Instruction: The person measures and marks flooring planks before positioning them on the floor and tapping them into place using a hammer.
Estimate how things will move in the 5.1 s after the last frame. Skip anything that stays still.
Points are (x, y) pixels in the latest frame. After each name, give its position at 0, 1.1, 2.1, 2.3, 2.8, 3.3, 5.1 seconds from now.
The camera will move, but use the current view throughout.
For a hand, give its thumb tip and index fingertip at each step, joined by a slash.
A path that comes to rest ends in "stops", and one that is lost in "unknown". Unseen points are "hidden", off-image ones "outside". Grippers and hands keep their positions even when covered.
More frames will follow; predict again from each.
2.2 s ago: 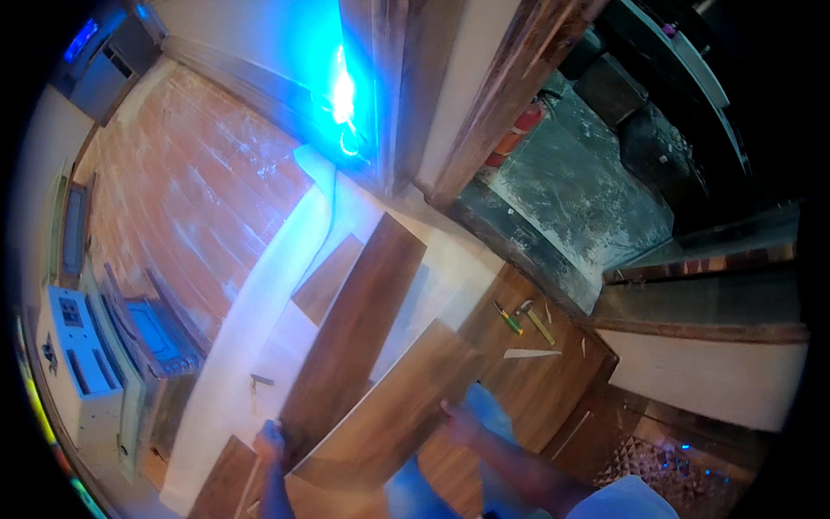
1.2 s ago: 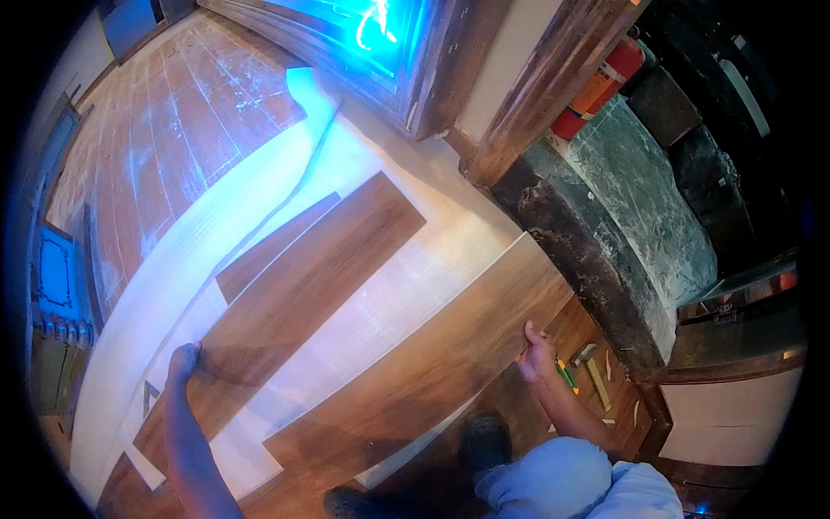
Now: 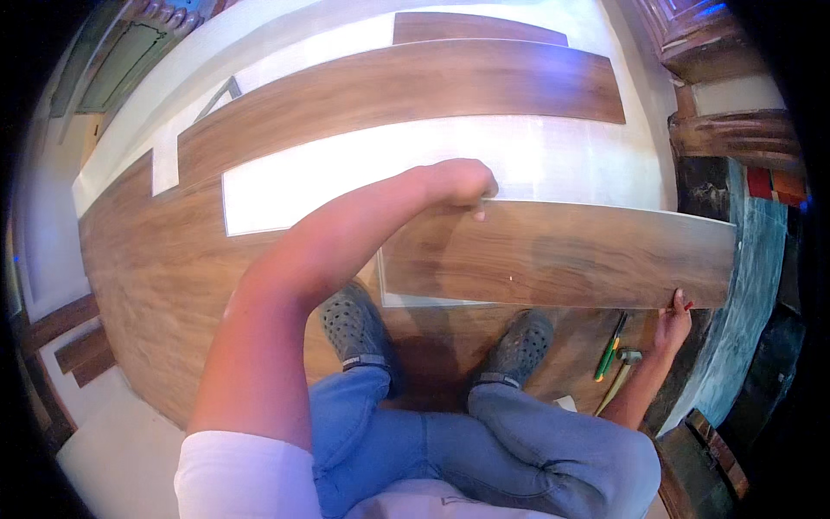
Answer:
shorter wood-look flooring plank: (564, 254) (554, 265) (539, 265) (533, 263) (532, 267) (534, 270) (513, 258)
red pencil: (686, 306) (676, 309) (650, 293) (644, 291) (653, 304) (659, 310) (613, 302)
left hand: (479, 219)/(474, 200) (472, 232)/(470, 215) (459, 219)/(457, 202) (403, 219)/(394, 203) (389, 269)/(357, 257) (384, 265)/(360, 260) (343, 266)/(326, 267)
right hand: (678, 292)/(680, 290) (670, 295)/(672, 297) (644, 283)/(642, 287) (637, 283)/(636, 287) (648, 297)/(648, 295) (656, 306)/(655, 305) (599, 290)/(594, 301)

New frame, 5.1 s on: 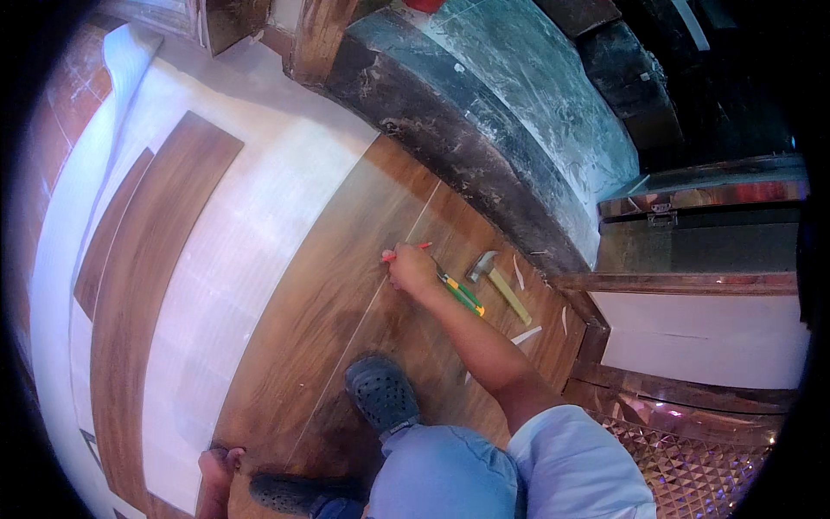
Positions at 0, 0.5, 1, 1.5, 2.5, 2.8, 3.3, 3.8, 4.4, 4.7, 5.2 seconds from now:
shorter wood-look flooring plank: (318, 305) (305, 334) (289, 355) (297, 358) (290, 350) (295, 349) (294, 350) (294, 348) (292, 353) (301, 344) (304, 340)
red pencil: (405, 252) (415, 291) (435, 312) stops
left hand: (238, 450)/(234, 461) (229, 443)/(225, 453) (278, 460)/(261, 468) (281, 457)/(267, 467) (276, 458)/(268, 468) (278, 457)/(269, 466) (271, 456)/(268, 468) (270, 455)/(268, 468) (271, 457)/(270, 469) (269, 452)/(271, 467) (251, 458)/(263, 474)
right hand: (387, 255)/(397, 263) (415, 283)/(415, 275) (328, 224)/(318, 206) (325, 227)/(348, 210) (317, 226)/(338, 208) (321, 224)/(341, 207) (315, 229)/(332, 213) (317, 223)/(333, 209) (321, 222)/(344, 205) (323, 226)/(338, 213) (321, 253)/(317, 242)

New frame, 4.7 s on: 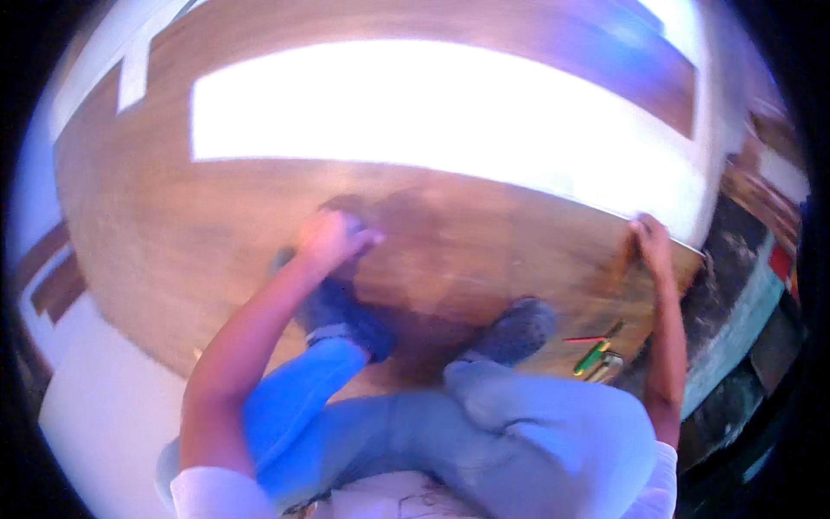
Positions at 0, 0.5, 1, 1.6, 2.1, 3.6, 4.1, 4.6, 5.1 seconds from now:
shorter wood-look flooring plank: (542, 240) (517, 230) (550, 220) (561, 215) (535, 211) (553, 225) (549, 220) (542, 228) (535, 234)
claw hammer with wooden handle: (603, 370) (603, 370) (603, 370) (603, 370) (603, 370) (467, 105) (447, 120) (489, 109) (695, 207)
left hand: (375, 239)/(348, 244) (341, 214)/(322, 236) (383, 181)/(378, 173) (432, 210)/(446, 161) (437, 209)/(442, 155) (488, 177)/(486, 169) (494, 178)/(491, 170) (477, 184)/(475, 174) (456, 214)/(462, 184)
right hand: (630, 220)/(637, 225) (622, 233)/(631, 227) (599, 243)/(621, 230) (600, 244)/(626, 233) (616, 286)/(631, 276) (482, 118)/(483, 98) (471, 126)/(467, 106) (501, 123)/(499, 103) (683, 197)/(674, 184)

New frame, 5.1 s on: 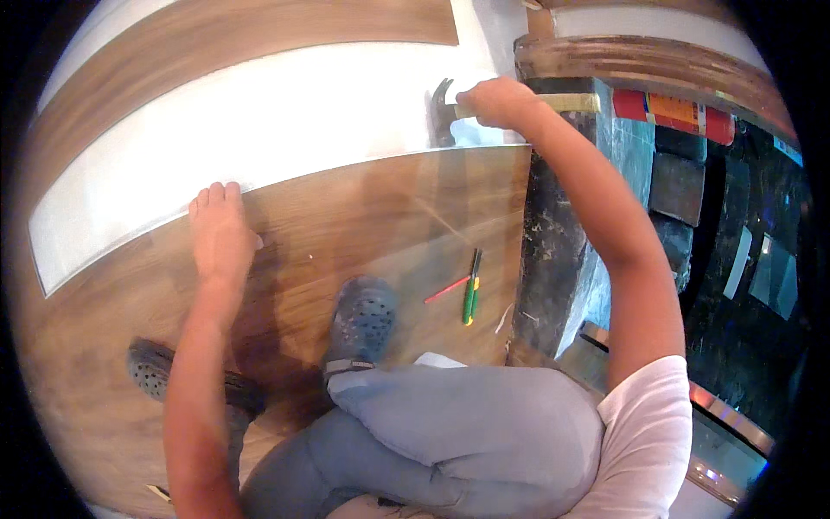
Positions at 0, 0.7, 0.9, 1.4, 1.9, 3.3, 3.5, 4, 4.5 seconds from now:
longer wood-look flooring plank: (188, 43) (188, 43) (188, 43) (188, 43) (188, 43) (188, 43) (188, 43) (188, 43) (187, 25)
claw hammer with wooden handle: (499, 106) (512, 121) (504, 148) (428, 303) (429, 337) stops
red pencil: (447, 288) (447, 288) (447, 288) (447, 288) (447, 288) (447, 288) (447, 288) (447, 288) (437, 307)
left hand: (248, 234)/(238, 202) (242, 243)/(229, 202) (235, 202)/(213, 185) (276, 238)/(281, 186) (286, 235)/(293, 188) (313, 237)/(311, 190) (307, 241)/(315, 193) (79, 202)/(86, 160) (42, 213)/(46, 194)
right hand: (484, 105)/(471, 99) (494, 123)/(484, 115) (489, 156)/(491, 143) (413, 292)/(421, 295) (435, 200)/(447, 181) (438, 201)/(449, 177) (439, 206)/(450, 185) (441, 317)/(442, 321) (429, 319)/(430, 317)

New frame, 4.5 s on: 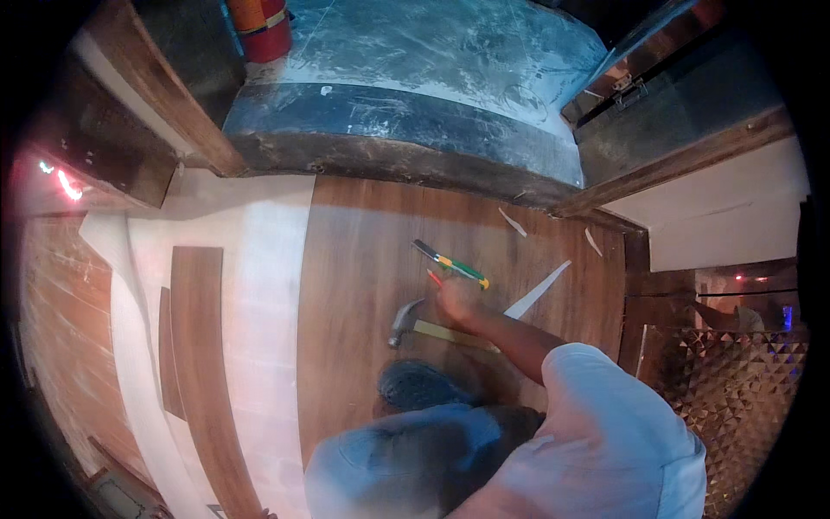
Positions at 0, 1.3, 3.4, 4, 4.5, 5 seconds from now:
longer wood-look flooring plank: (205, 396) (235, 405) (283, 361) (283, 360) (279, 363) (290, 353)
red pencil: (437, 280) (305, 347) (362, 359) stops
left hand: (271, 516)/(267, 510) (242, 468)/(241, 457) (302, 497)/(301, 493) (299, 501)/(298, 496) (300, 500)/(303, 498) (301, 494)/(308, 493)
right hand: (445, 293)/(448, 286) (294, 362)/(300, 355) (290, 235)/(284, 237) (303, 212)/(300, 213) (272, 245)/(273, 237) (307, 227)/(306, 231)

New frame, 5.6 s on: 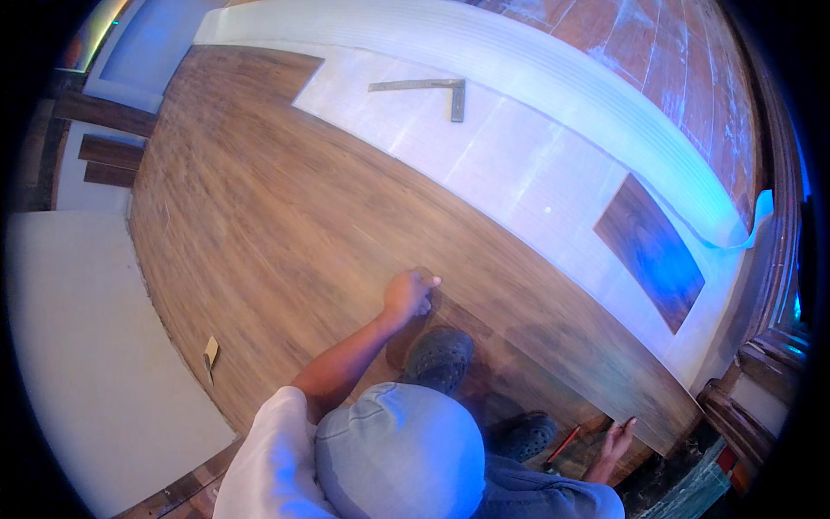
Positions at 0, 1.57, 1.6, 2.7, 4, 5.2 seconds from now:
longer wood-look flooring plank: (551, 318) (583, 341) (578, 334) (519, 301) (552, 328) (570, 341)
left hand: (437, 279)/(427, 296) (405, 256)/(396, 270) (398, 255)/(388, 267) (416, 196)/(385, 177) (451, 249)/(483, 213) (446, 237)/(475, 208)
right hand: (635, 421)/(634, 411) (634, 397)/(653, 402) (634, 391)/(654, 396) (650, 383)/(659, 374) (639, 387)/(652, 371) (632, 395)/(653, 373)

